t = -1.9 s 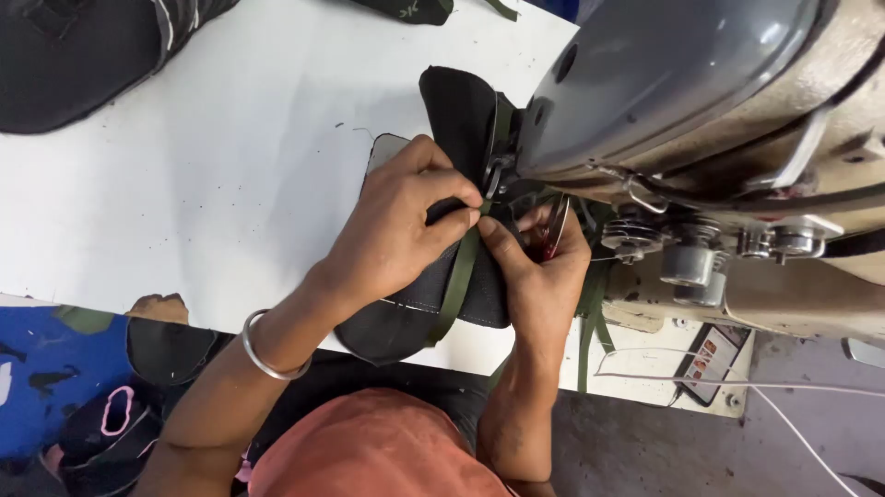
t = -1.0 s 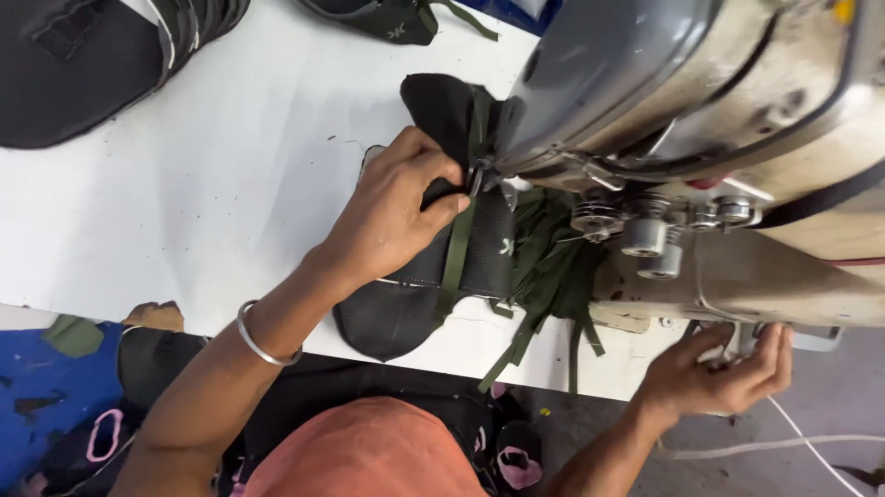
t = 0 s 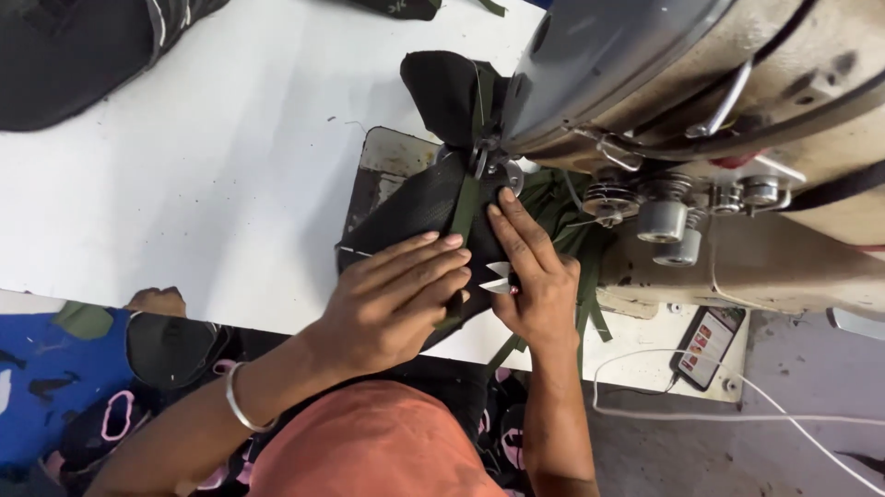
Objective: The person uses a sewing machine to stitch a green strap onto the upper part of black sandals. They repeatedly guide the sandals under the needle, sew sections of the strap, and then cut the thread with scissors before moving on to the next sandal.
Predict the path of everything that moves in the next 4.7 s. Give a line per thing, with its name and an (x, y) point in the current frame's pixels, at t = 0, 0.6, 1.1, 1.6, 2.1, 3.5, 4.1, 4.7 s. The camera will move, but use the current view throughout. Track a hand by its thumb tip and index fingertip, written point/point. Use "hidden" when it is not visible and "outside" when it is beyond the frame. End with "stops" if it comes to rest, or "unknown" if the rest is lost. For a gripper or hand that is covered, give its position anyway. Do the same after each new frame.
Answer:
red-handled thread snips: (503, 280) (504, 264) (507, 253) (558, 328) (495, 271) (414, 228) (501, 322) (536, 204)
black sandal upper with green strap: (452, 97) (452, 97) (452, 97) (452, 97) (452, 97) (302, 47) outside outside
black sandal upper: (422, 235) (437, 267) (429, 230) (425, 255) (404, 289) (465, 230) (465, 230) (431, 100)
green strap: (465, 210) (452, 180) (464, 204) (448, 226) (431, 257) (518, 171) (518, 171) (456, 161)
left hand: (454, 296)/(460, 271) (451, 241)/(450, 248) (450, 282)/(463, 255) (450, 287)/(455, 268) (420, 225)/(432, 168) (346, 101)/(310, 84) (416, 59)/outside (442, 192)/(441, 136)
right hand: (503, 267)/(494, 208) (517, 270)/(497, 193) (510, 258)/(499, 181) (526, 281)/(570, 253) (441, 242)/(484, 221) (450, 219)/(389, 261) (456, 286)/(523, 254) (482, 175)/(539, 135)

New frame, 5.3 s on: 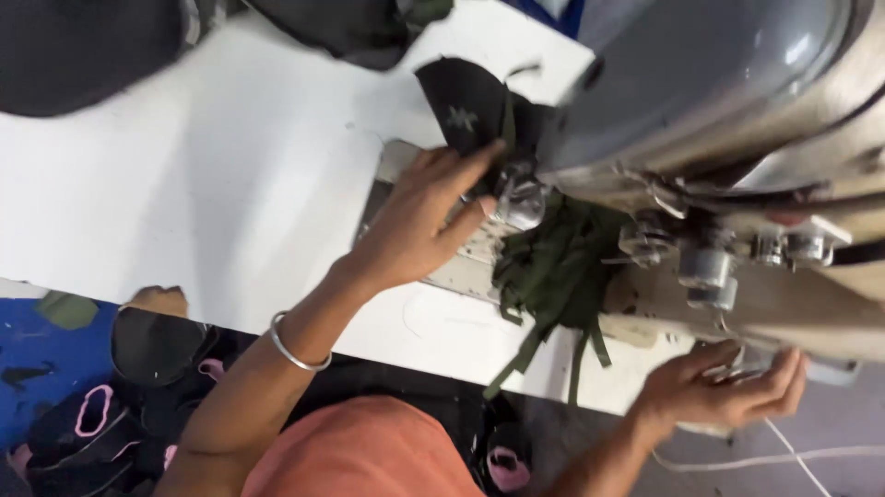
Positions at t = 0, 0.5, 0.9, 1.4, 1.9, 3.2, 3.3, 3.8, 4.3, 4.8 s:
red-handled thread snips: (726, 370) hidden hidden hidden (693, 361) (545, 356) (541, 359) (541, 354) (543, 332) (571, 223)
black sandal upper: (477, 113) (496, 117) stops
black sandal upper: (86, 52) (84, 5) (87, 170) (77, 128) (272, 220) (445, 394) (446, 389) (445, 392) (454, 374) (467, 291)
stack of black sandal uppers: (118, 39) (118, 39) (132, 23) (123, 4) (86, 100) stops
green strap: (507, 121) (526, 109) stops
green strap: hidden hidden hidden hidden (633, 307) (458, 432) (456, 429) (455, 419) (460, 387) (482, 282)
left hand: (487, 197)/(488, 132) outside (166, 75)/(140, 56) (44, 150)/(46, 156) (199, 268)/(165, 243) (464, 400)/(471, 371) (464, 385)/(467, 360) (465, 361)/(466, 342) (473, 336)/(471, 311) (497, 222)/(499, 200)
right hand: (765, 346)/(815, 356) (604, 323)/(605, 308) (590, 282)/(587, 270) (610, 218)/(626, 194) (664, 331)/(668, 321) (481, 373)/(487, 353) (479, 367)/(487, 356) (475, 355)/(487, 356) (487, 332)/(496, 327) (507, 222)/(544, 221)

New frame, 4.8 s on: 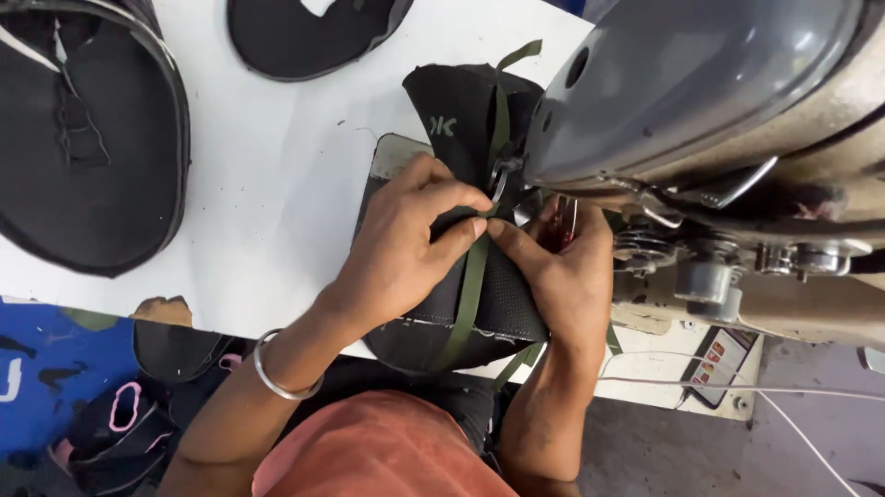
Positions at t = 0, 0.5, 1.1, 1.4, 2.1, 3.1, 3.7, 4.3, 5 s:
red-handled thread snips: (566, 221) (564, 216) (749, 398) (528, 317) (531, 294) (542, 289) (591, 230) (533, 236) (455, 244)
black sandal upper: (467, 113) (467, 113) (467, 113) (467, 113) (467, 113) (467, 113) (467, 113) (467, 113) (329, 74)
black sandal upper: (463, 293) (449, 291) (443, 298) (457, 287) (445, 245) (447, 266) (488, 273) (544, 258) (544, 241)
green strap: (501, 104) (501, 104) (501, 104) (501, 104) (501, 104) (501, 104) (501, 104) (501, 104) (407, 105)
green strap: (470, 290) (461, 286) (470, 272) (492, 220) (482, 225) (485, 229) (518, 244) (570, 210) (572, 185)
left hand: (481, 227)/(483, 203) (483, 210)/(471, 193) (482, 223)/(469, 194) (453, 314)/(490, 288) (470, 296)/(477, 275) (459, 306)/(471, 284) (473, 182)/(490, 142) (484, 203)/(481, 167) (379, 96)/(345, 77)
right hand: (496, 223)/(536, 219) (503, 215)/(553, 203) (750, 346)/(825, 355) (491, 297)/(514, 235) (534, 300)/(517, 215) (493, 246)/(542, 208) (529, 229)/(570, 206) (555, 189)/(557, 162) (487, 223)/(427, 262)

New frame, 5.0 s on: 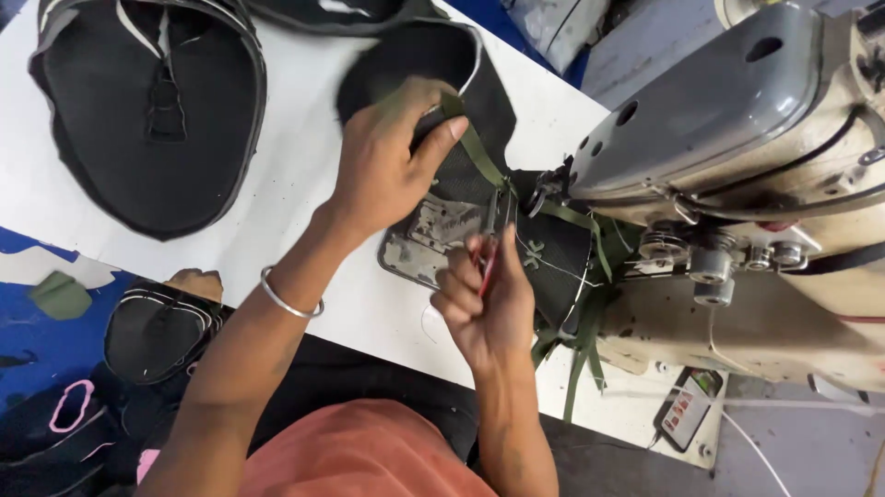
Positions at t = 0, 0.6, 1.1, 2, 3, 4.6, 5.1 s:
red-handled thread snips: (494, 242) (489, 200) (461, 290) (456, 309) hidden hidden hidden
black sandal upper: (429, 104) (419, 91) (372, 244) (389, 254) outside stops
black sandal upper: (556, 262) (556, 262) (556, 262) (556, 262) (529, 159) stops
black sandal upper: (152, 117) (152, 117) (152, 117) (152, 117) (152, 117) (152, 117) (227, 269)
green strap: (467, 138) (447, 151) (389, 303) (385, 289) hidden hidden outside
left hand: (463, 124)/(445, 107) (444, 135)/(434, 118) (362, 270)/(374, 249) (345, 258)/(337, 248) (521, 230)/(530, 197) unknown
right hand: (517, 231)/(473, 250) (510, 196)/(482, 211) (428, 297)/(433, 309) (419, 311)/(406, 294) (573, 240)/(594, 229) (653, 330)/(655, 312) (598, 248)/(608, 251)

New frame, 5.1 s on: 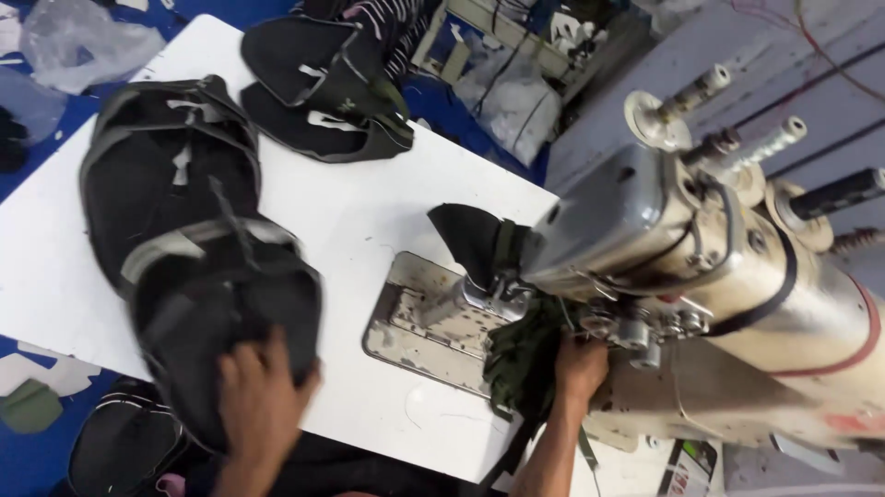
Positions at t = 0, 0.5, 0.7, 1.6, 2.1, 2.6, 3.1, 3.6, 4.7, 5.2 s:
red-handled thread snips: hidden (587, 382) (590, 386) (606, 410) (599, 432) (480, 446) (491, 397) (499, 406) (499, 399) (520, 358)
black sandal upper: (228, 352) (283, 387) (308, 391) (372, 454) (387, 420) (397, 413) (427, 449) (433, 446) (443, 429) (451, 382)
black sandal upper with white lining: (207, 269) (242, 261) stops
green strap: hidden hidden hidden (548, 433) (533, 455) (433, 430) (438, 459) (448, 463) (447, 449) (465, 399)
left hand: (313, 364)/(273, 324) (351, 379)/(305, 331) (343, 367)/(318, 343) (376, 440)/(376, 417) (390, 357)/(395, 339) (420, 378)/(431, 350) (446, 430)/(450, 398) (449, 413)/(450, 398) (452, 389)/(448, 366) (471, 346)/(474, 330)
right hand: (568, 332)/(579, 335) (577, 385)/(583, 388) (571, 379)/(584, 384) (574, 406)/(573, 397) (563, 420)/(571, 416) (446, 463)/(435, 456) (457, 415)/(460, 401) (459, 415)/(464, 417) (461, 395)/(468, 411) (478, 357)/(487, 363)

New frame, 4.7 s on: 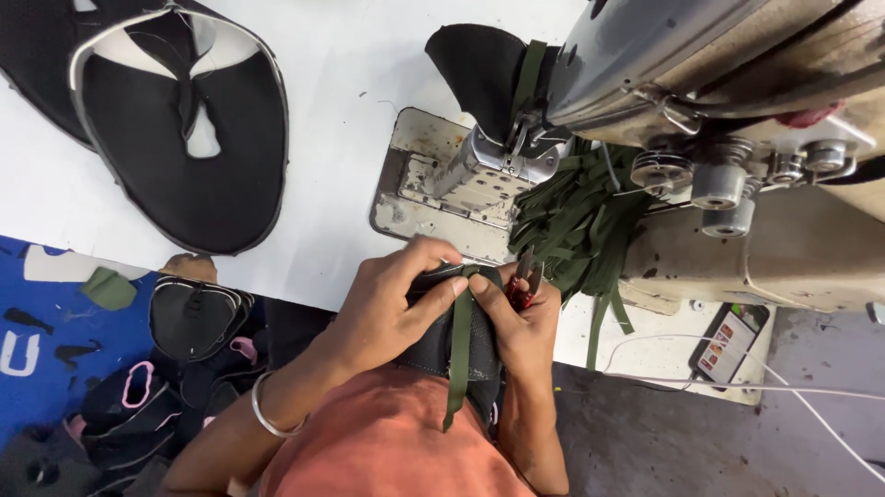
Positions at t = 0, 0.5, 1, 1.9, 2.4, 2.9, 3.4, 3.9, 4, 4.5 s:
red-handled thread snips: (524, 282) (553, 231) (569, 173) (789, 340) (547, 257) (539, 239) (541, 238) (541, 204) (546, 202) (551, 206)
black sandal upper: (449, 331) (454, 283) (458, 219) (450, 225) (468, 236) (461, 197) (460, 193) (448, 224) stops
green strap: (459, 348) (477, 293) (485, 228) (487, 207) (519, 228) (500, 220) (496, 225) (505, 215) (502, 216) (490, 231)
left hand: (459, 283)/(453, 254) (480, 228)/(484, 206) (496, 163)/(499, 138) (498, 155)/(488, 133) (505, 213)/(533, 192) (491, 221)/(509, 199) (492, 240)/(501, 215) (486, 216)/(502, 192) (483, 215)/(502, 190) (479, 222)/(497, 208)
right hand: (477, 280)/(486, 297) (496, 235)/(509, 240) (510, 168)/(537, 151) (792, 273)/(798, 294) (532, 230)/(536, 176) (539, 231)/(536, 157) (548, 238)/(536, 155) (563, 213)/(541, 127) (560, 213)/(547, 126) (519, 193)/(568, 145)

